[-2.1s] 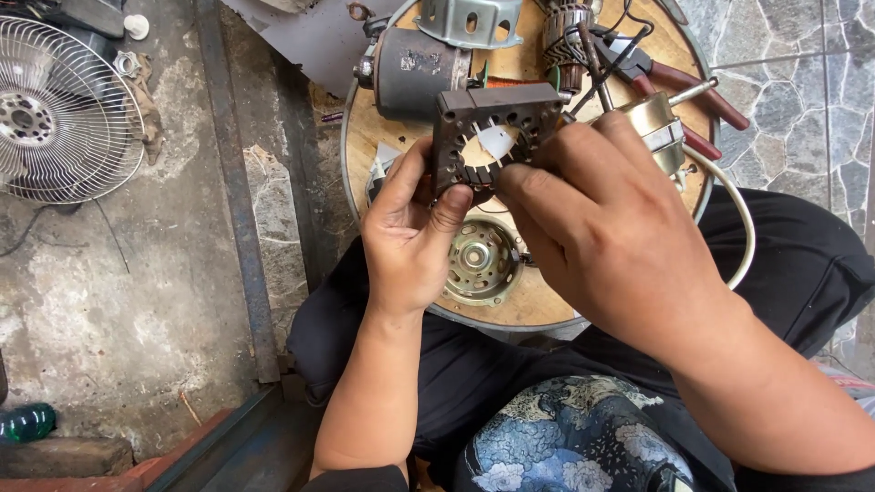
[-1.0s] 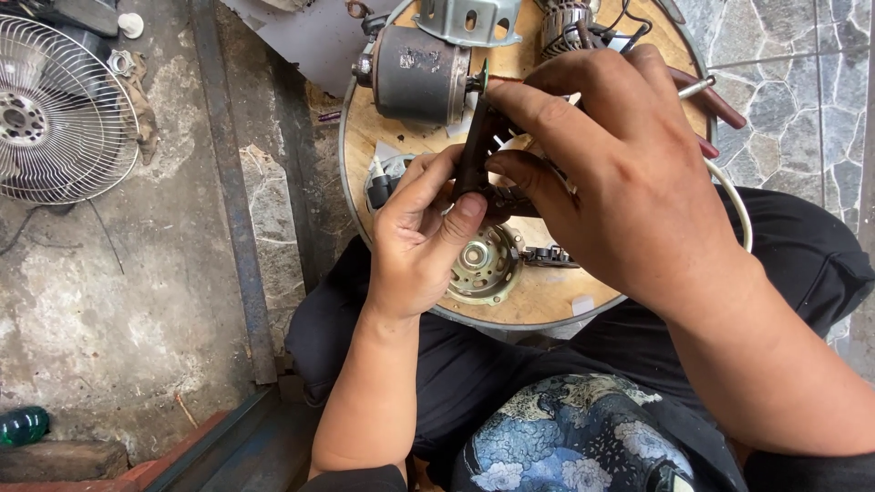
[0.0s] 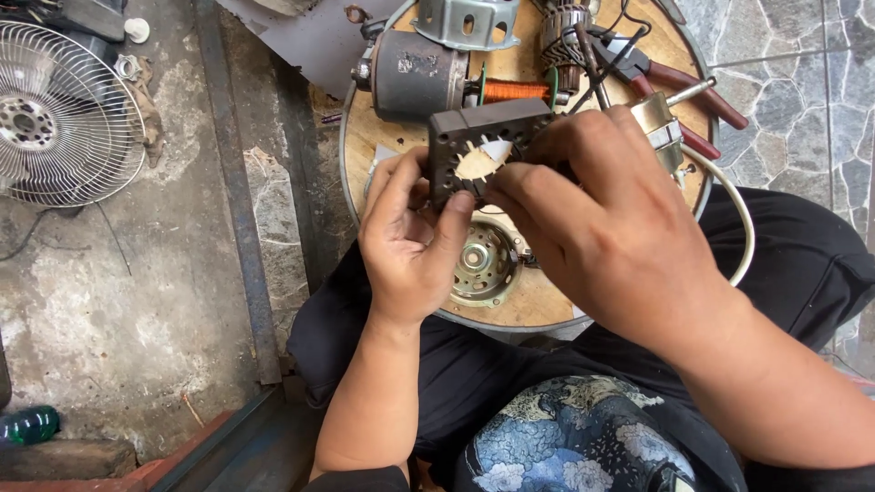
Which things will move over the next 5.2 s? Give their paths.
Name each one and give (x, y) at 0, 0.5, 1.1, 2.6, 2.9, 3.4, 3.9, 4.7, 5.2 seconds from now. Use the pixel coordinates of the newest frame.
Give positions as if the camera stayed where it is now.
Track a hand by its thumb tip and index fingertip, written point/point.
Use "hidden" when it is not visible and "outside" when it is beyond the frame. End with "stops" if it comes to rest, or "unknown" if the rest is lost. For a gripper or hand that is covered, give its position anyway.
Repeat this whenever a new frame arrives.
square dark metal stator core: (488, 153) (496, 163) (507, 171) (479, 135) (487, 136) (493, 156) (484, 159) (492, 151) (443, 125)
left hand: (467, 198)/(440, 146) (467, 214)/(448, 151) (474, 218)/(449, 157) (461, 190)/(435, 132) (474, 199)/(444, 135) (490, 216)/(470, 149) (482, 209)/(461, 153) (469, 199)/(436, 152) (444, 201)/(402, 135)
right hand: (502, 183)/(507, 173) (491, 157)/(564, 123) (514, 173)/(563, 31) (507, 199)/(513, 188) (500, 219)/(492, 196) (491, 165)/(495, 141) (489, 167)/(483, 151) (489, 241)/(485, 227) (514, 264)/(489, 239)

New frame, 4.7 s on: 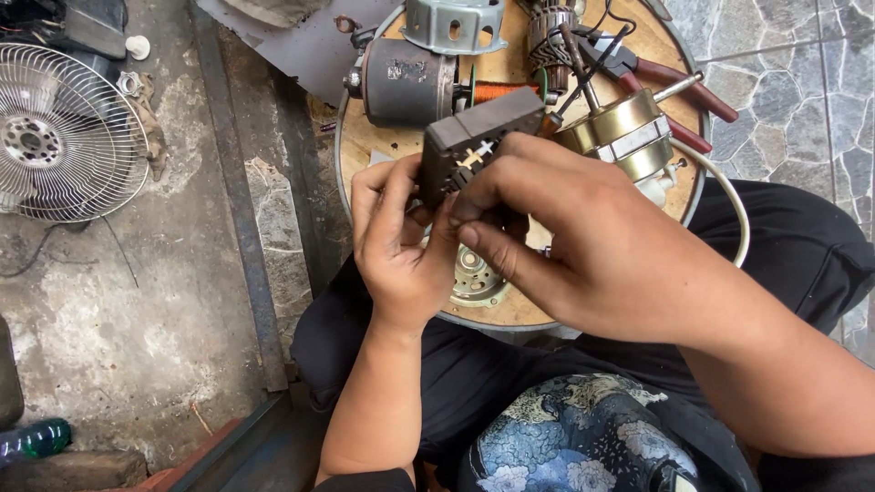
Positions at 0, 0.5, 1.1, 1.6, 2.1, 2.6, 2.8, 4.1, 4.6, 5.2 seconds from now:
square dark metal stator core: (481, 153) (432, 129) (475, 130) (475, 155) (486, 156) (496, 163) (500, 167) (466, 130) (484, 142) (494, 153)
left hand: (460, 201)/(426, 156) (435, 203)/(392, 140) (451, 210)/(432, 153) (457, 207)/(437, 154) (464, 213)/(441, 161) (464, 217)/(441, 162) (466, 220)/(439, 161) (449, 189)/(423, 131) (468, 203)/(448, 137) (471, 211)/(469, 147)
right hand: (477, 241)/(472, 227) (503, 263)/(477, 239) (448, 232)/(429, 204) (498, 171)/(507, 153) (482, 155)/(540, 113) (493, 155)/(582, 12) (497, 164)/(579, 15) (497, 209)/(493, 192) (491, 150)/(484, 132) (487, 155)/(488, 77)

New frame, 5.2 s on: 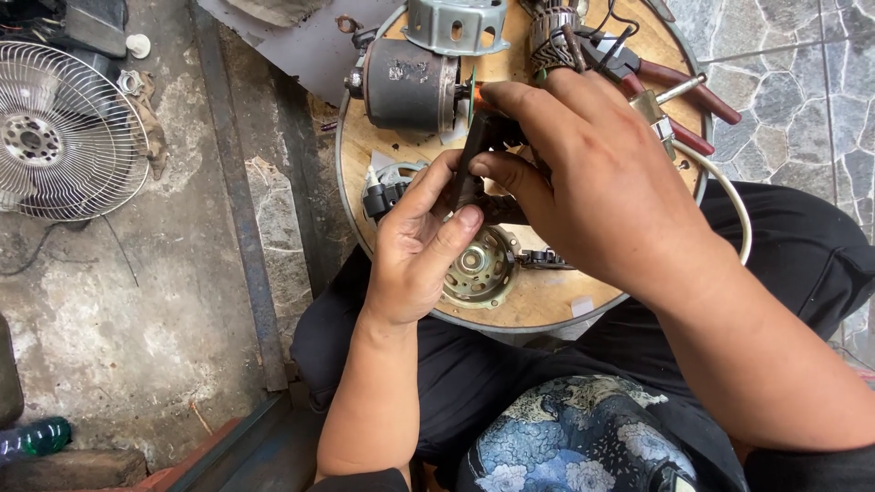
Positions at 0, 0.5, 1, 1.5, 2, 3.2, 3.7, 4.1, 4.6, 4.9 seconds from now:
square dark metal stator core: (495, 161) (498, 174) (471, 174) (486, 165) (484, 162) (485, 131) (431, 85) (435, 89) (450, 86) (482, 91)
left hand: (471, 218)/(470, 154) (488, 234)/(479, 173) (475, 219)/(457, 169) (463, 225)/(444, 166) (466, 220)/(441, 162) (463, 194)/(432, 135) (424, 141)/(406, 95) (436, 148)/(408, 97) (450, 154)/(418, 103) (467, 158)/(450, 109)
right hand: (487, 164)/(489, 88) (492, 180)/(498, 140) (480, 175)/(482, 146) (481, 173)/(513, 170) (489, 166)/(526, 64) (507, 143)/outside (514, 123)/(521, 98) (492, 121)/(483, 88) (497, 152)/(473, 118) (519, 132)/(484, 84)

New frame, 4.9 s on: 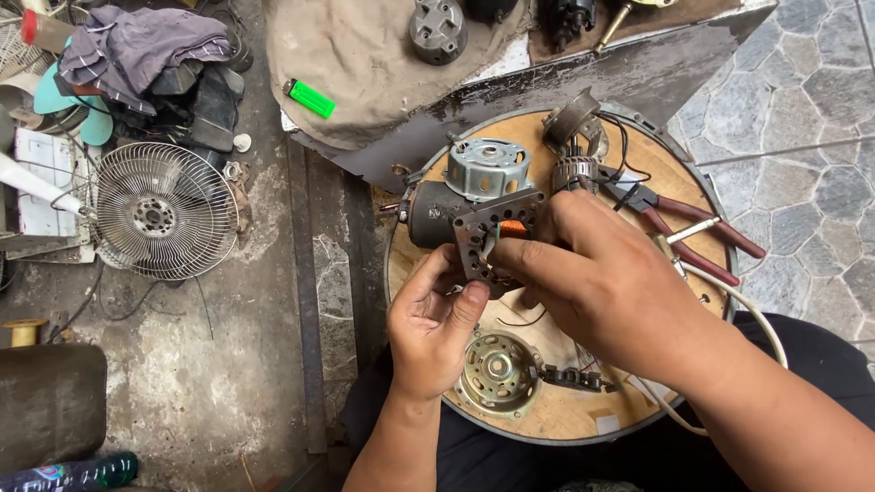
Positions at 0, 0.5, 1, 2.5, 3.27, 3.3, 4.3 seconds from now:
square dark metal stator core: (498, 242) (506, 258) (507, 264) (499, 245) (508, 246) (508, 245) (470, 224)
left hand: (483, 293)/(473, 246) (488, 298)/(486, 249) (496, 305)/(483, 247) (482, 284)/(470, 239) (489, 287)/(473, 242) (488, 286)/(473, 243) (463, 273)/(440, 228)
right hand: (527, 280)/(496, 249) (525, 268)/(509, 183) (518, 267)/(527, 219) (495, 247)/(547, 158) (521, 252)/(544, 130) (522, 252)/(545, 129) (509, 291)/(491, 270)

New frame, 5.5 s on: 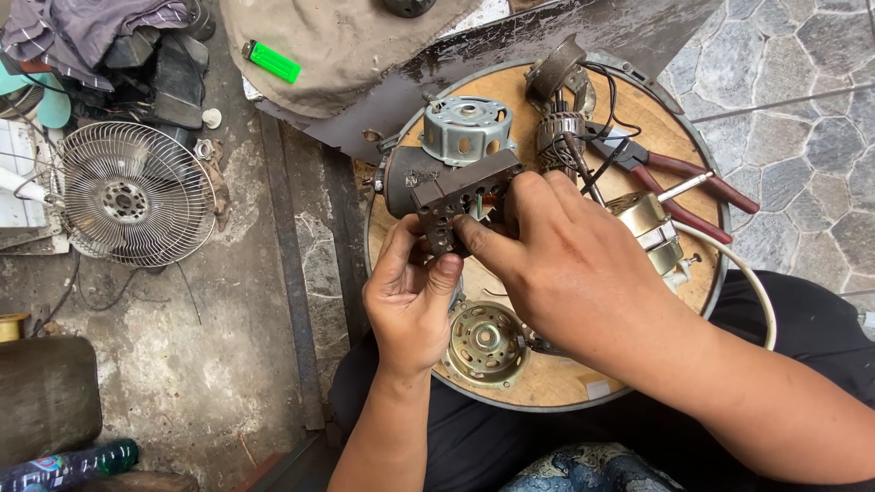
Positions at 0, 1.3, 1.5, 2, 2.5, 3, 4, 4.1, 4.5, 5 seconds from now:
square dark metal stator core: (468, 202) (463, 203) (463, 200) (470, 210) (479, 224) (491, 247) (534, 272) (533, 274) (529, 273) (527, 266)
left hand: (462, 261)/(436, 212) (452, 261)/(427, 209) (450, 260)/(421, 209) (444, 259)/(431, 210) (449, 262)/(443, 215) (448, 259)/(460, 222) (475, 297)/(486, 254) (481, 305)/(490, 256) (502, 308)/(499, 264) (496, 311)/(495, 261)
right hand: (505, 250)/(467, 212) (479, 252)/(476, 229) (478, 266)/(472, 246) (499, 260)/(479, 247) (490, 250)/(477, 229) (488, 233)/(478, 184) (500, 264)/(491, 224) (502, 269)/(494, 229) (502, 267)/(492, 233) (502, 269)/(487, 233)

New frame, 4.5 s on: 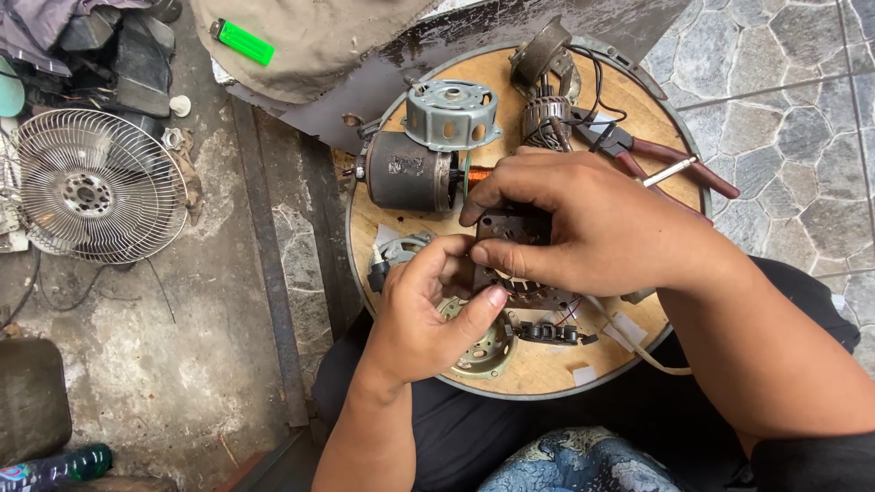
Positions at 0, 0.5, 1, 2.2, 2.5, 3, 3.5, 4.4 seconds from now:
square dark metal stator core: (520, 261) (517, 254) (516, 252) (467, 206) (455, 198) (466, 201) (469, 194) (484, 214)
left hand: (493, 298)/(489, 253) (486, 302)/(485, 250) (488, 293)/(488, 233) (455, 254)/(419, 212) (445, 253)/(426, 198) (457, 258)/(434, 201) (462, 256)/(440, 199) (473, 263)/(458, 206)
right hand: (493, 256)/(481, 222) (493, 258)/(477, 221) (492, 257)/(483, 222) (503, 226)/(494, 198) (501, 238)/(496, 221) (504, 249)/(513, 246) (495, 244)/(490, 223) (492, 216)/(488, 188)

